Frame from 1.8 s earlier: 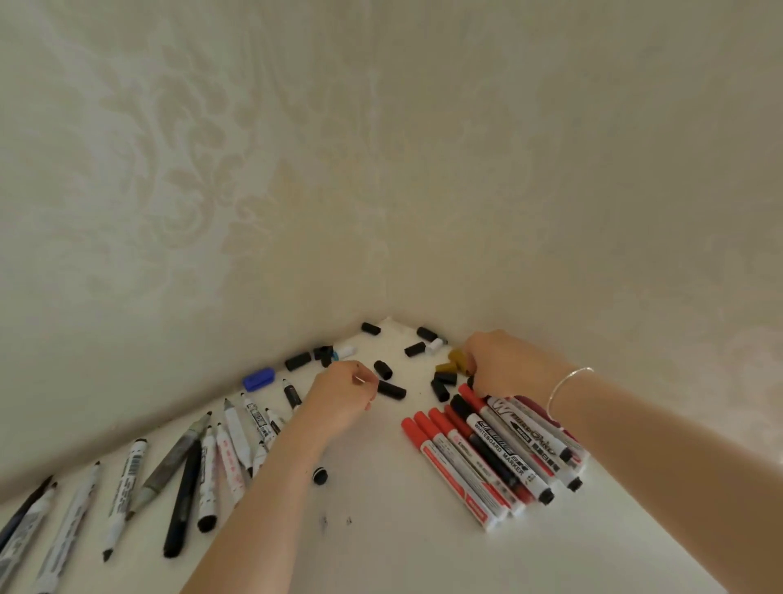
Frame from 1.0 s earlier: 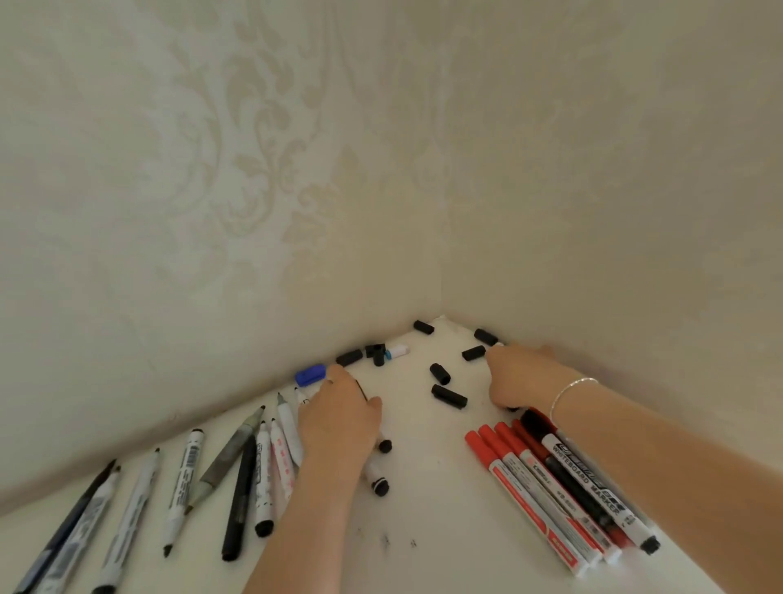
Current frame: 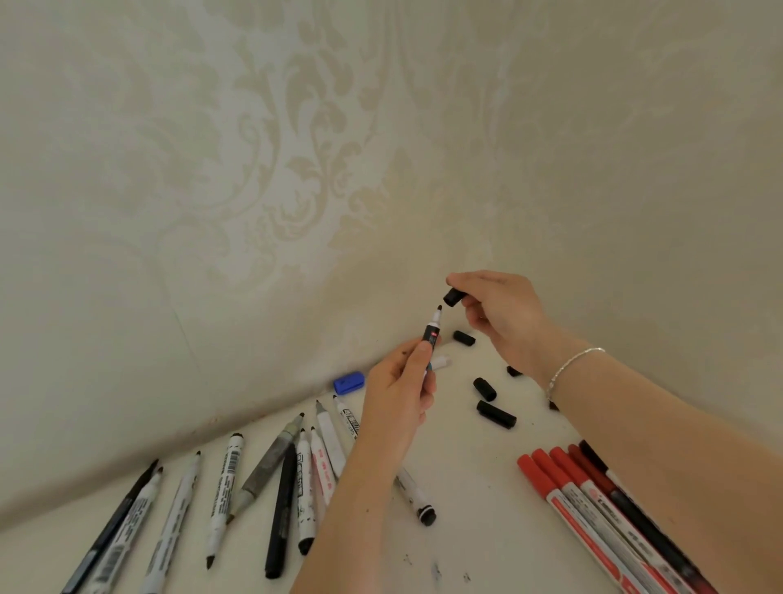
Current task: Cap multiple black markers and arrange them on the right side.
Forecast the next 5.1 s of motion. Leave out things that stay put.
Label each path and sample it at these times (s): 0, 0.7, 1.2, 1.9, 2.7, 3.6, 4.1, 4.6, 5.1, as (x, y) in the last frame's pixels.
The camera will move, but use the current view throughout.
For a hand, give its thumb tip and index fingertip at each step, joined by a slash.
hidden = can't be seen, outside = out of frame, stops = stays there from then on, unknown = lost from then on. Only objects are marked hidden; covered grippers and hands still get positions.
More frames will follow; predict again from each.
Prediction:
white marker with black label: (429, 342) (423, 349) (417, 343) (691, 479) (714, 544) hidden hidden hidden hidden
black marker cap: (455, 295) (433, 321) (426, 310) (600, 378) (611, 454) hidden hidden hidden hidden
white marker with striped black end: (409, 489) (409, 489) (409, 489) (409, 489) (409, 489) (409, 489) (418, 465) (418, 427) (410, 390)
white marker with red cap: (575, 524) (575, 524) (575, 524) (575, 524) (575, 524) hidden hidden (571, 550) (528, 532)
white marker with red cap: (595, 521) (595, 521) (595, 521) (595, 521) (595, 521) hidden hidden (603, 551) (573, 519)
white marker with red cap: (617, 518) (617, 518) (617, 518) (617, 518) (617, 518) hidden hidden (631, 552) (594, 520)
left hand: (426, 345)/(443, 342) (425, 345)/(445, 346) (418, 346)/(438, 360) (411, 361)/(413, 359) (431, 389)/(430, 387) (393, 436)/(388, 439) (417, 423)/(403, 432) (423, 388)/(418, 392) (414, 366)/(417, 364)
right hand: (448, 278)/(445, 286) (425, 305)/(418, 306) (416, 308)/(404, 316) (607, 396)/(590, 374) (623, 454)/(595, 422) unknown

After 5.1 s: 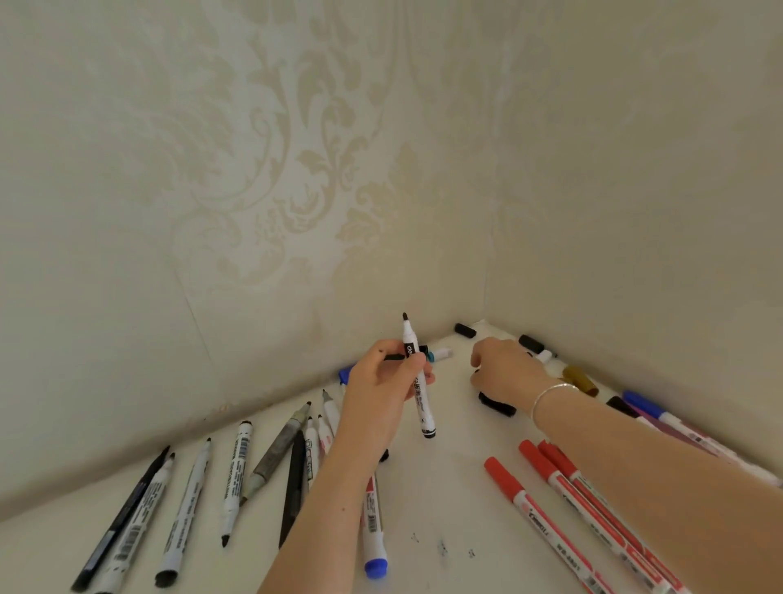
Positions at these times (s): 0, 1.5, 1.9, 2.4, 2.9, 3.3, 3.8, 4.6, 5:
white marker with striped black end: (417, 377) (384, 336) (392, 335) (394, 345) (377, 347) (407, 427) (433, 453) stops
black marker cap: hidden (426, 303) (420, 299) (403, 321) (387, 312) (413, 343) (424, 367) (413, 339) (414, 309)
left hand: (420, 355)/(422, 353) (385, 335)/(398, 328) (396, 337)/(407, 329) (395, 337)/(412, 335) (383, 332)/(401, 345) (425, 363)/(408, 401) (413, 399)/(366, 420) (383, 373)/(375, 392) (399, 373)/(391, 378)
right hand: (484, 373)/(481, 368) (413, 291)/(412, 285) (402, 294)/(410, 292) (386, 305)/(385, 317) (372, 312)/(365, 313) (399, 349)/(404, 344) (420, 367)/(424, 361) (405, 334)/(423, 325) (408, 304)/(419, 297)

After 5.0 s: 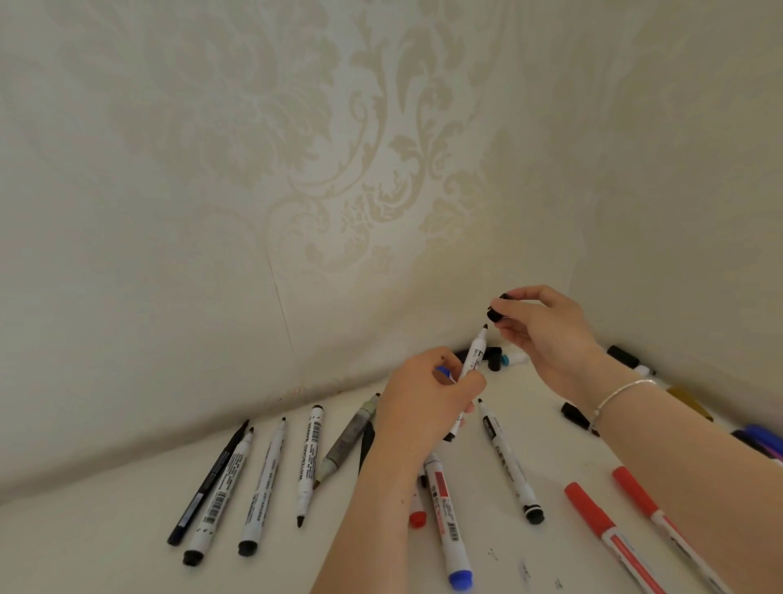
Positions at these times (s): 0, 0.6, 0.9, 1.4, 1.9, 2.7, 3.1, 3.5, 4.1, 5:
black marker cap: (498, 309) (479, 320) (476, 326) (463, 338) (450, 392) (460, 353) (453, 345) (453, 344) (456, 336) (607, 383)
white marker with black lettering: (467, 381) (463, 375) (461, 371) (472, 407) (480, 459) (459, 420) (455, 412) (453, 409) (442, 373) (691, 467)
left hand: (479, 375)/(470, 380) (476, 366)/(467, 377) (478, 373)/(460, 383) (444, 354)/(446, 379) (398, 376)/(404, 375) (480, 392)/(470, 392) (468, 379)/(466, 389) (465, 374)/(465, 385) (460, 358)/(446, 372) (497, 365)/(515, 360)
right hand: (492, 303)/(503, 296) (470, 323)/(474, 313) (466, 337)/(477, 323) (457, 349)/(460, 334) (446, 399)/(444, 391) (451, 360)/(460, 349) (444, 350)/(451, 343) (443, 350)/(449, 342) (438, 335)/(457, 329) (611, 401)/(590, 370)

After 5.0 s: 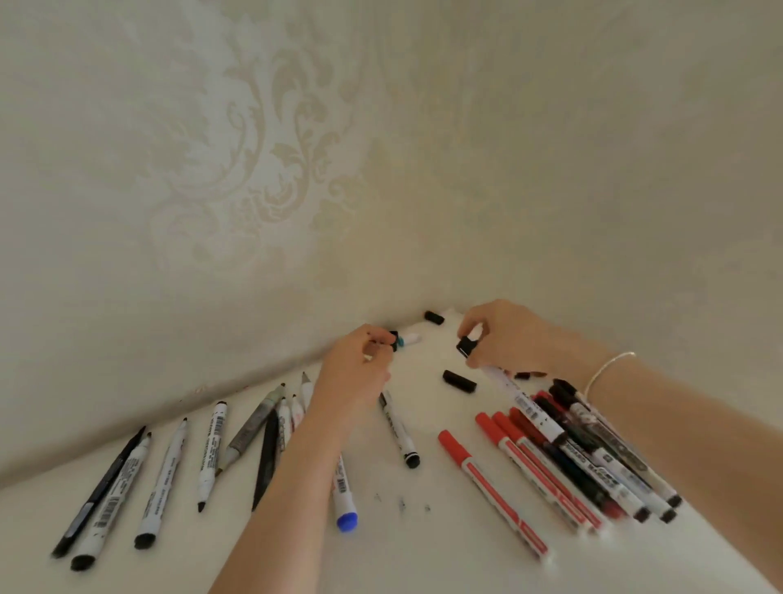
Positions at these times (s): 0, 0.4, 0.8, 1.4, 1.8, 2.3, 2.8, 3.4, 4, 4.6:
white marker with striped black end: (396, 427) (396, 427) (416, 425) (425, 409) (410, 333) (394, 326) (395, 335) (386, 341) (610, 419) (640, 448)
black marker cap: (467, 348) (556, 388) hidden hidden hidden hidden hidden hidden hidden hidden
white marker with black lettering: (524, 403) (620, 467) (619, 473) hidden hidden hidden hidden hidden hidden hidden
black marker cap: (518, 373) (518, 373) (518, 373) (483, 319) (456, 277) (433, 291) (416, 304) (400, 306) (528, 354) (561, 386)
left hand: (383, 343)/(397, 337) (402, 370)/(395, 352) (409, 385)/(393, 366) (431, 384)/(410, 373) (409, 338)/(411, 356) (399, 324)/(402, 343) (403, 328)/(402, 347) (393, 329)/(404, 333) (410, 348)/(417, 343) (418, 366)/(425, 357)
right hand: (469, 361)/(456, 339) (570, 399)/(554, 381) (571, 385)/(555, 371) (522, 361)/(506, 358) (460, 267)/(451, 262) (431, 289)/(421, 288) (412, 305)/(417, 289) (392, 310)/(399, 302) (541, 358)/(514, 353) (568, 402)/(553, 373)

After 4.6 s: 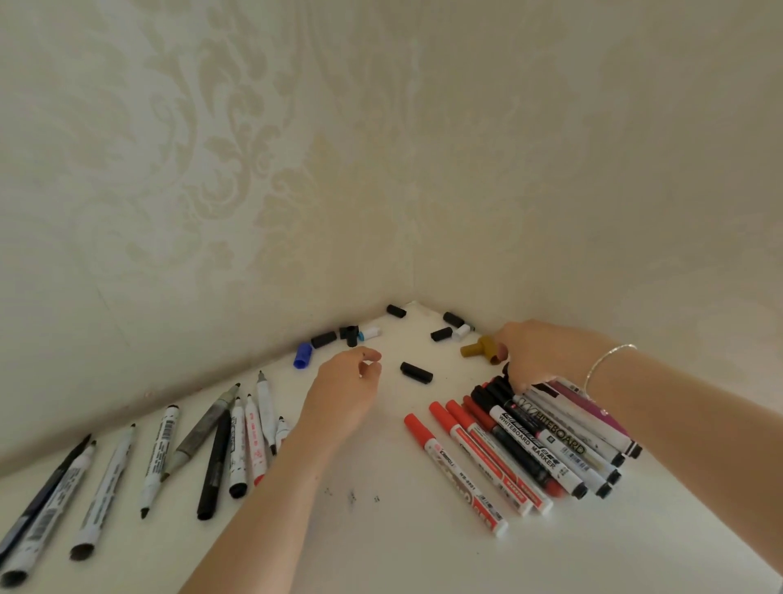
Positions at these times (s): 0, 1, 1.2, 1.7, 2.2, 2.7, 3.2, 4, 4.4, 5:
white marker with black print and end: (239, 447) (239, 447) (239, 447) (239, 447) (248, 449) (254, 325) (250, 327) (246, 332) (250, 336) (251, 339)
black marker cap: (442, 333) (361, 310) (318, 329) (279, 353) (269, 352) (291, 283) (293, 286) (289, 295) (283, 305) (278, 306)
left hand: (371, 359)/(379, 350) (248, 391)/(242, 394) (255, 392)/(246, 395) (223, 412)/(210, 407) (247, 399)/(232, 411) (267, 324)/(267, 321) (265, 321)/(264, 318) (261, 326)/(258, 321) (270, 319)/(268, 317) (268, 321)/(265, 326)
right hand: (515, 386)/(503, 359) (359, 311)/(357, 298) (314, 332)/(318, 320) (283, 360)/(279, 352) (271, 353)/(262, 353) (291, 275)/(289, 266) (289, 273)/(289, 268) (271, 284)/(279, 283) (266, 304)/(271, 302) (259, 305)/(266, 300)

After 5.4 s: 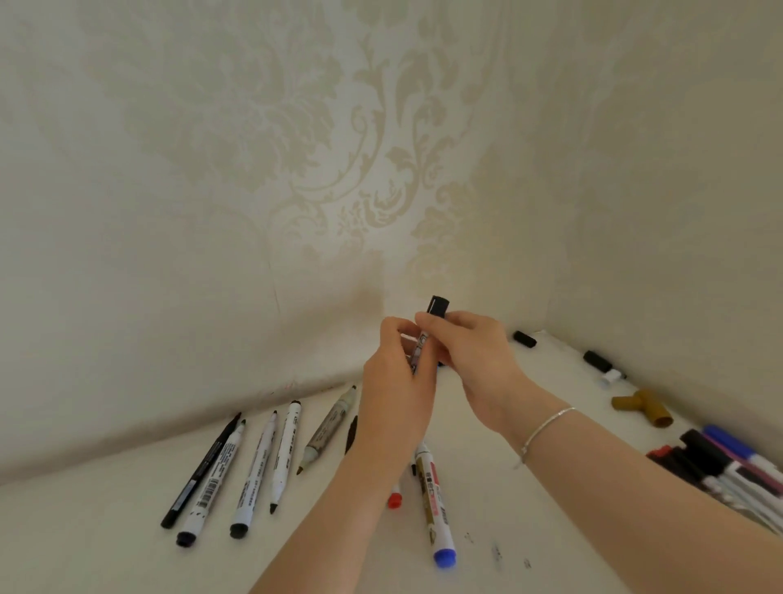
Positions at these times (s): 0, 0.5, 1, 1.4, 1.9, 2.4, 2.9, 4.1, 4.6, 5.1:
white marker with black print and end: (420, 349) (698, 455) outside outside hidden hidden hidden hidden hidden hidden
black marker cap: (437, 307) (626, 368) (688, 443) (690, 450) hidden hidden hidden hidden hidden hidden
slim white marker with black end: (254, 475) (254, 475) (254, 475) (254, 475) (254, 475) (254, 475) (254, 475) (256, 448) (275, 390) (269, 390)
black marker cap: (598, 361) (598, 361) (598, 361) (598, 361) (528, 342) (453, 322) (362, 368) (304, 369) (325, 334) (313, 340)
left hand: (434, 329)/(428, 333) (514, 370)/(516, 369) (553, 406)/(552, 400) (534, 413)/(541, 407) (371, 397)/(371, 362) (356, 422)/(347, 387) (282, 426)/(299, 408) (264, 423)/(247, 441) (279, 392)/(264, 390) (273, 394)/(259, 390)
right hand: (414, 318)/(417, 333) (628, 392)/(650, 402) (687, 467)/(685, 431) (655, 373)/(650, 356) (588, 345)/(577, 342) (451, 322)/(443, 312) (353, 367)/(352, 354) (301, 364)/(293, 361) (321, 326)/(322, 322) (310, 329)/(318, 321)

